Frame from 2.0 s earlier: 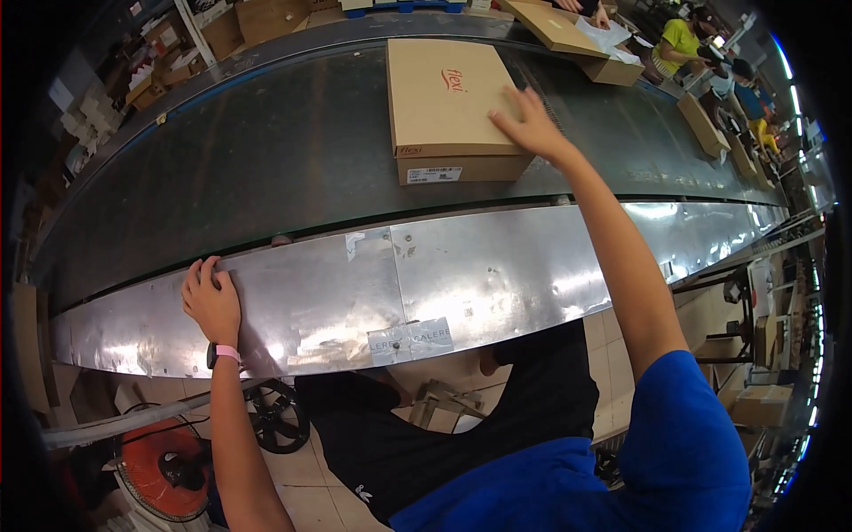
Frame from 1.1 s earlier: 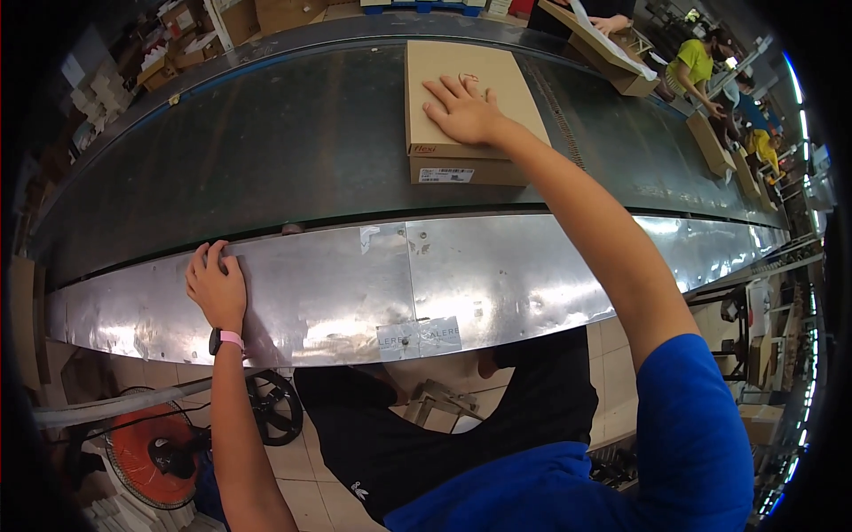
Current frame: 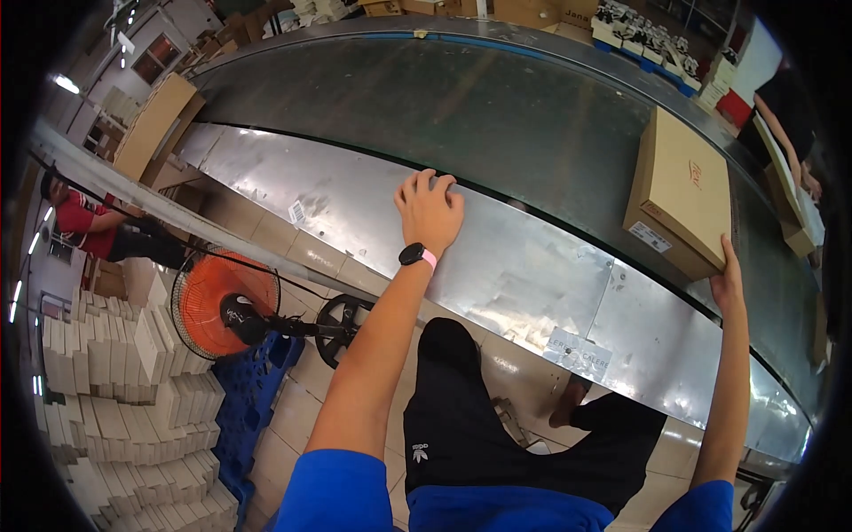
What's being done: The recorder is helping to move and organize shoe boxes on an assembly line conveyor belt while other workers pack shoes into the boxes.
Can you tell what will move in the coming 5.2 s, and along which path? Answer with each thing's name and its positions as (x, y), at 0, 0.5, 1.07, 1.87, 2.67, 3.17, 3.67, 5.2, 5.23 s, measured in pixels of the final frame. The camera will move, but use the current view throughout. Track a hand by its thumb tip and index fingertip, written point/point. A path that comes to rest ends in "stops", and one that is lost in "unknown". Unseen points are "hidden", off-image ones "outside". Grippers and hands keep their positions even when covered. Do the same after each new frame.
right hand: (726, 235)/(714, 236) (720, 230)/(707, 229) (720, 232)/(706, 229) (720, 230)/(705, 228) (717, 226)/(709, 219) stops

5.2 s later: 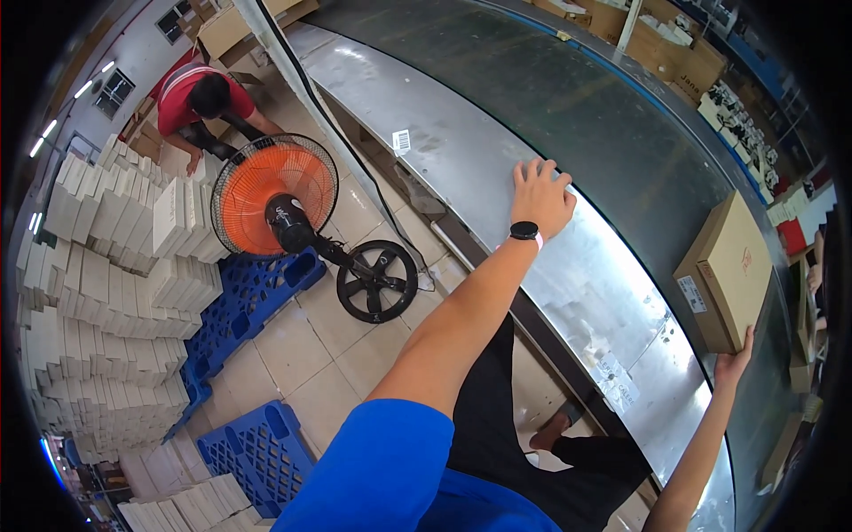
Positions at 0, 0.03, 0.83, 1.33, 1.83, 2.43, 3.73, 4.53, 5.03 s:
tan cardboard shoe box with red logo: (726, 271) (726, 271) (721, 273) (567, 60) outside stops
right hand: (753, 327)/(742, 320) (753, 327)/(742, 321) (751, 331)/(745, 323) (592, 93)/(585, 88) (692, 155)/(667, 143) (676, 421)/(689, 401) (677, 414)/(690, 394) (677, 421)/(690, 400) (678, 422)/(690, 400)

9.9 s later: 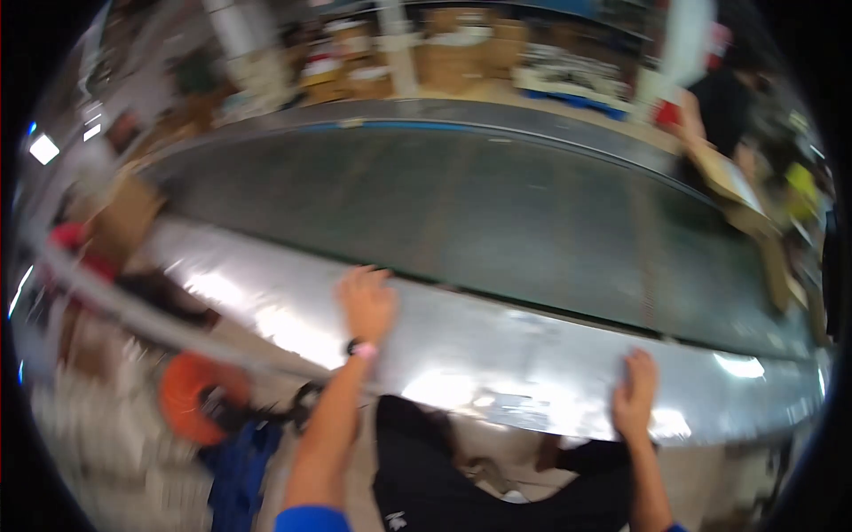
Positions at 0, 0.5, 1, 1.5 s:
left hand: (385, 289)/(384, 273) (369, 286)/(371, 275) (367, 282)/(367, 269) (363, 284)/(364, 273)
right hand: (627, 387)/(628, 360) (619, 382)/(625, 358) (616, 379)/(622, 356) (675, 290)/(709, 282)

